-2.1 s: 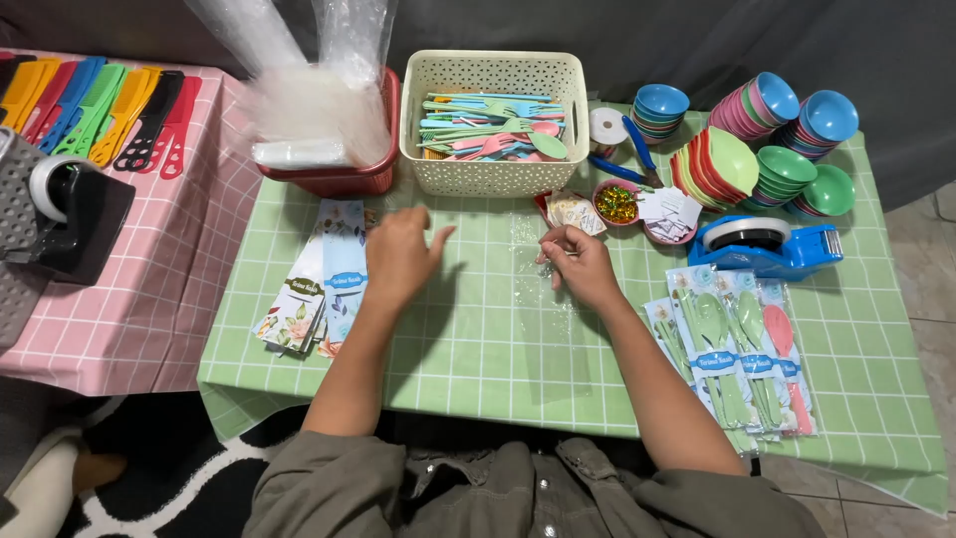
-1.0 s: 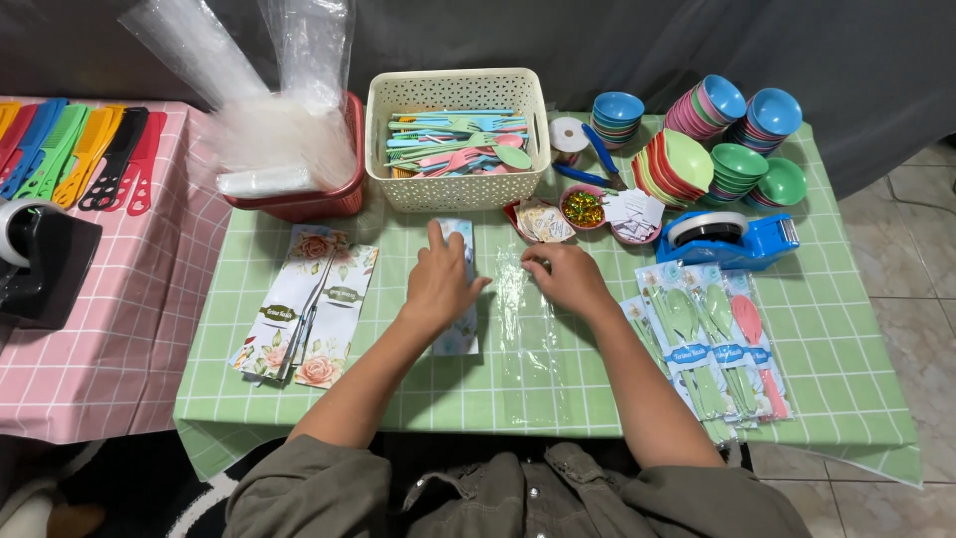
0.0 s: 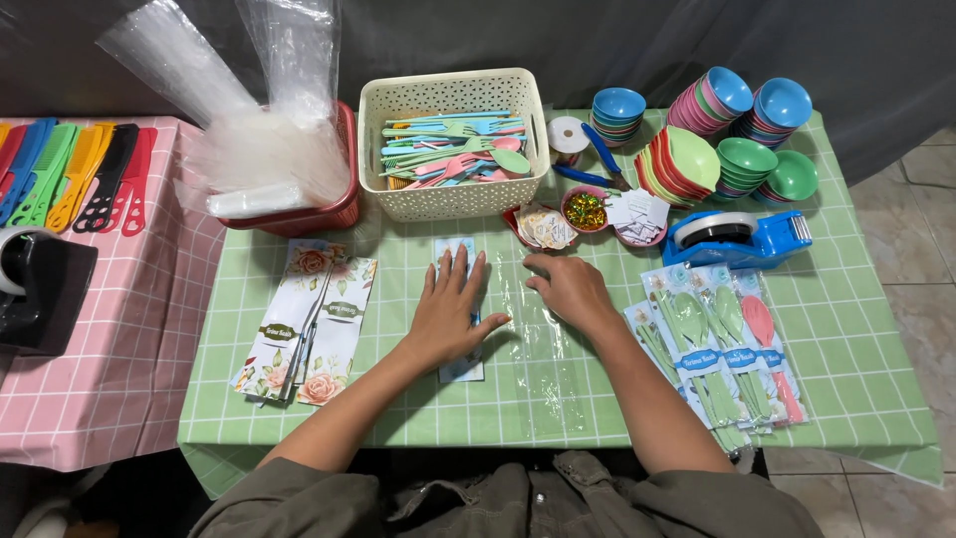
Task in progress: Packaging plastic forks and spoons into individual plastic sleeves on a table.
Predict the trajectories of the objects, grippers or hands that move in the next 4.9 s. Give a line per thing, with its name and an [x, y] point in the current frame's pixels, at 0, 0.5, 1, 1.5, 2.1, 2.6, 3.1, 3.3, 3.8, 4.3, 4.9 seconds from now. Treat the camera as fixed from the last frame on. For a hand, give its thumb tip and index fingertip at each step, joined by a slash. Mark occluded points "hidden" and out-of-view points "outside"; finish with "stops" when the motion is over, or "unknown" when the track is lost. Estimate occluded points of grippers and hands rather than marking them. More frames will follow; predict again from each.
green plastic fork: hidden hidden hidden hidden hidden hidden hidden hidden hidden [453, 92] [474, 127]
green plastic chopstick: hidden hidden hidden hidden hidden hidden hidden hidden hidden [472, 63] [487, 123]
green plastic chopstick: hidden hidden hidden hidden hidden hidden hidden hidden hidden [461, 72] [480, 121]
left hand: [512, 317]/[484, 256] [442, 130]/[454, 115] [431, 114]/[441, 100] [446, 139]/[448, 142] [442, 114]/[445, 116] [457, 131]/[462, 130] [453, 131]/[456, 120] [449, 128]/[455, 116] [456, 130]/[456, 117] [438, 98]/[445, 99] [483, 149]/[489, 140]

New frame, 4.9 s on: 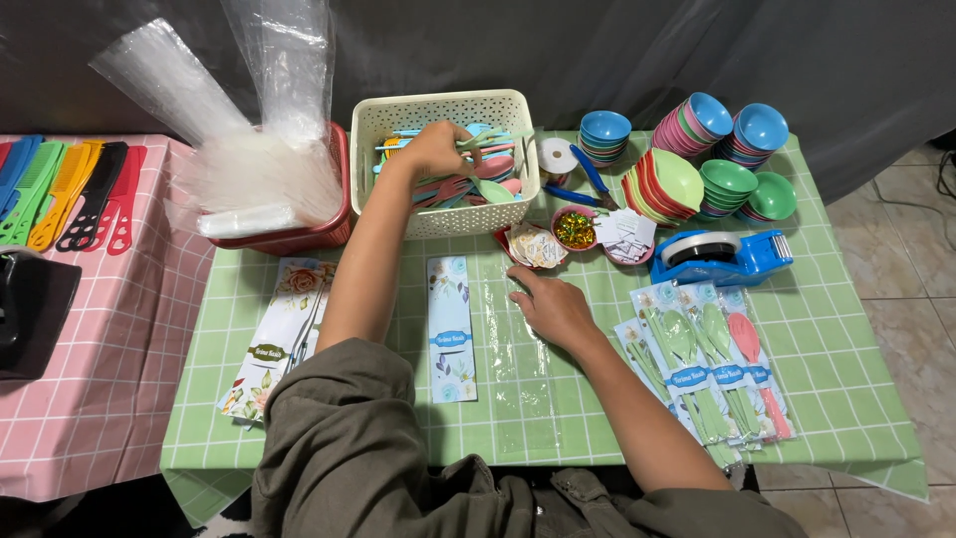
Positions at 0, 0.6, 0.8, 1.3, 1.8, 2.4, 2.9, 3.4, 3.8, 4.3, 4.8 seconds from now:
blue floral backing card: [451, 329] [451, 329] [451, 329] [451, 329] [451, 329] [451, 329] [451, 329] [451, 329] [456, 333] [461, 340] [488, 312]
green plastic spoon: [482, 185] [484, 126] [472, 65] [405, 277] [429, 314] [416, 319] [410, 318] [396, 306] [381, 295] stops
green plastic fork: [465, 146] [452, 115] [448, 79] [388, 283] [423, 326] hidden hidden hidden [377, 320] stops
green plastic chopstick: [478, 143] [490, 99] [479, 52] [365, 255] [397, 277] [433, 302] [433, 302] [433, 302] hidden hidden hidden
green plastic chopstick: [471, 140] [469, 105] [452, 55] [375, 276] hidden hidden hidden hidden [372, 302] stops
left hand: [473, 168]/[480, 159] [470, 132]/[478, 129] [470, 67]/[461, 72] [405, 273]/[413, 273] [434, 318]/[417, 294] [424, 289]/[416, 260] [432, 272]/[399, 251] [398, 274]/[392, 251] [464, 284]/[461, 252] [450, 271]/[449, 262] [446, 259]/[458, 261]
right hand: [519, 296]/[510, 274] [519, 295]/[509, 274] [516, 294]/[512, 275] [515, 297]/[505, 275] [510, 298]/[505, 277] [516, 301]/[511, 278] [511, 305]/[505, 281] [512, 307]/[506, 283] [509, 307]/[508, 284] [498, 303]/[497, 287] [497, 307]/[512, 320]

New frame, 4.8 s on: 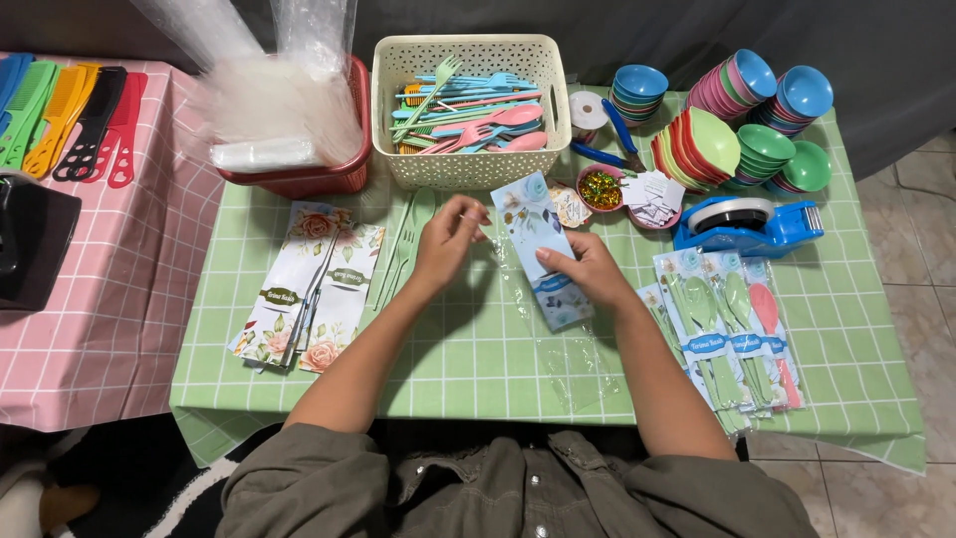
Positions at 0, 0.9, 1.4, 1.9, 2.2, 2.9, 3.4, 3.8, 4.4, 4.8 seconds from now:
clear plastic sleeve: [556, 329] [533, 329] [497, 303] [489, 305] [485, 302] [497, 290] [499, 292] [499, 291] [496, 291] [477, 296]
blue floral backing card: [542, 250] [541, 266] [613, 207] [666, 144] [560, 91] [559, 100] [562, 99] [541, 106] [532, 112] [530, 116]
left hand: [474, 207]/[485, 210] [496, 237]/[474, 180] [494, 230]/[478, 190] [494, 232]/[473, 190] [494, 230]/[469, 182] [488, 229]/[467, 177] [489, 227]/[475, 202] [489, 227]/[474, 206] [475, 216]/[462, 204] [471, 211]/[458, 196]
right hand: [529, 258]/[543, 271] [528, 268]/[547, 282] [624, 188]/[605, 197] [609, 150]/[625, 120] [537, 118]/[546, 110] [521, 136]/[529, 137] [527, 134]/[533, 136] [505, 141]/[510, 151] [495, 156]/[504, 158] [493, 163]/[499, 157]

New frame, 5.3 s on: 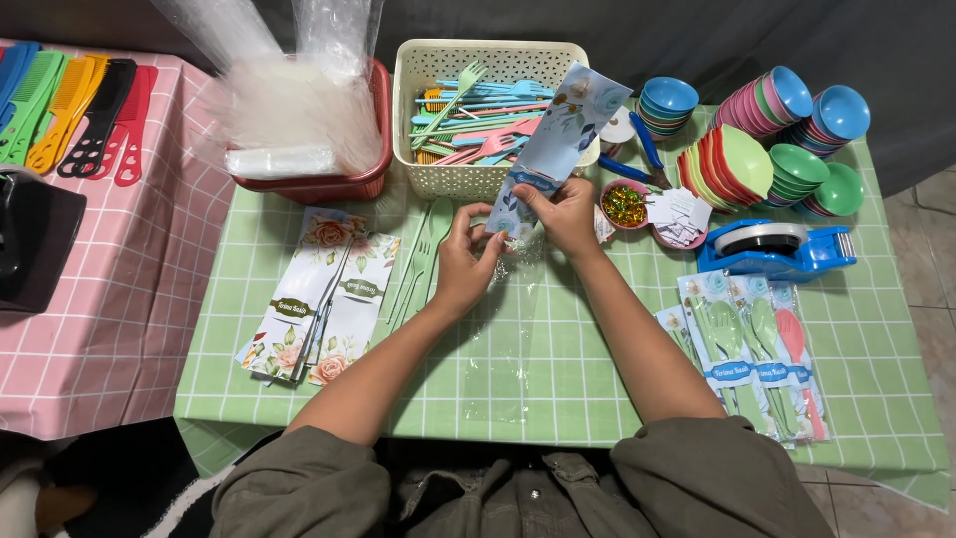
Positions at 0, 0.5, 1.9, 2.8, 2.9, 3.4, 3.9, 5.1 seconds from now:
clear plastic sleeve: [500, 329] [509, 327] [495, 320] [436, 299] [435, 300] [463, 307] [481, 311] [494, 331]
blue floral backing card: [559, 151] [540, 158] [523, 208] [393, 176] [391, 178] [457, 205] [482, 218] [505, 243]
green plastic spoon: hidden hidden hidden hidden hidden hidden [542, 286] [575, 145]
green plastic fork: [414, 281] [414, 281] [414, 281] [436, 306] [438, 309] [452, 324] [541, 327] [541, 327]
left hand: [503, 236]/[493, 210] [511, 241]/[478, 181] [493, 226]/[490, 222] [370, 170]/[366, 167] [368, 167]/[364, 166] [434, 189]/[433, 187] [472, 213]/[461, 204] [488, 230]/[493, 231]
right hand: [512, 187]/[519, 188] [506, 197]/[516, 194] [516, 215]/[517, 207] [454, 262]/[443, 246] [417, 314]/[413, 257] [456, 324]/[445, 278] [551, 291]/[526, 276] [622, 101]/[612, 89]

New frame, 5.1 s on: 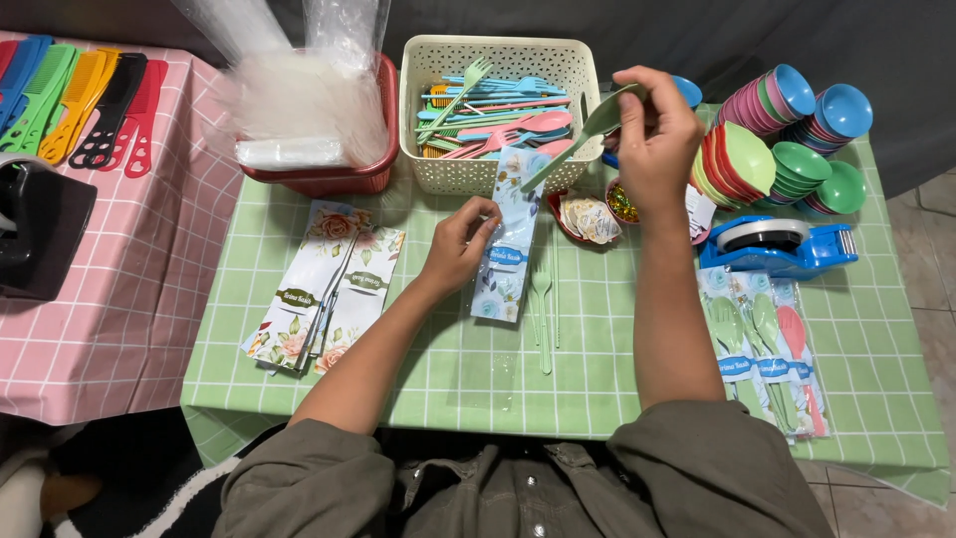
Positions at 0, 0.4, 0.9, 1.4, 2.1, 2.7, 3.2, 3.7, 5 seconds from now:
clear plastic sleeve: [497, 321] [492, 320] [499, 300] [501, 278] [500, 273] [479, 267] [484, 268] [488, 273] [502, 277]
blue floral backing card: [509, 235] [508, 237] [525, 204] [524, 197] [519, 186] [492, 168] [495, 171] [508, 183] [532, 197]
green plastic spoon: [580, 138] [539, 185] [555, 160] [542, 174] [530, 182] [501, 164] [502, 168] [515, 180] [537, 188]
green plastic fork: [544, 318] [544, 318] [544, 318] [544, 318] [544, 318] [544, 318] [573, 303] [580, 210] [548, 176]
left hand: [493, 222]/[497, 222] [494, 222]/[501, 220] [510, 258]/[509, 208] [508, 251]/[512, 210] [502, 228]/[504, 205] [476, 218]/[473, 189] [485, 218]/[483, 192] [494, 225]/[494, 195] [507, 238]/[508, 207]
right hand: [627, 92]/[617, 80] [558, 129]/[547, 118] [587, 112]/[586, 101] [554, 125]/[546, 114] [546, 135]/[556, 127] [540, 263]/[558, 256] [534, 275]/[542, 259] [588, 152]/[562, 147] [581, 121]/[582, 113]

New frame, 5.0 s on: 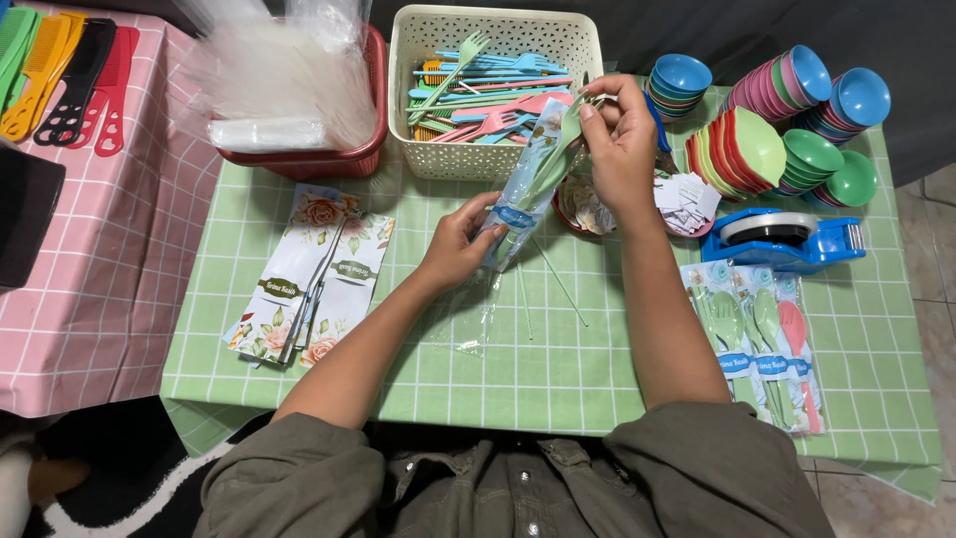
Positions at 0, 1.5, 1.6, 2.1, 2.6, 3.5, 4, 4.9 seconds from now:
clear plastic sleeve: [496, 269] [478, 259] [477, 258] [494, 272] [495, 275] [469, 258] [473, 257] [491, 277]
blue floral backing card: [529, 185] [492, 154] [493, 155] [531, 182] [535, 186] [491, 152] [490, 153] [540, 194]
green plastic spoon: [535, 176] [496, 156] [497, 157] [533, 188] [538, 192] [495, 155] [494, 153] [543, 203]
green plastic fork: [547, 167] [495, 177] [496, 178] [530, 204] [534, 209] [492, 176] [493, 175] [536, 216]
green plastic chopstick: [557, 278] [558, 279] [557, 276] [667, 96] [560, 141] [487, 187] [487, 185] [529, 220]
green plastic chopstick: [524, 290] [524, 290] [524, 290] [524, 290] [524, 290] [524, 290] [551, 284] [607, 121]
left hand: [502, 229]/[504, 195] [481, 205]/[475, 170] [481, 205]/[475, 170] [505, 230]/[504, 192] [508, 237]/[509, 199] [478, 205]/[471, 168] [482, 206]/[471, 169] [511, 241]/[519, 206]
right hand: [584, 106]/[585, 96] [532, 247]/[541, 244] [537, 253]/[545, 257] [689, 75]/[702, 64] [562, 117]/[606, 52] [546, 165]/[544, 157] [516, 261]/[532, 254] [614, 105]/[627, 91]

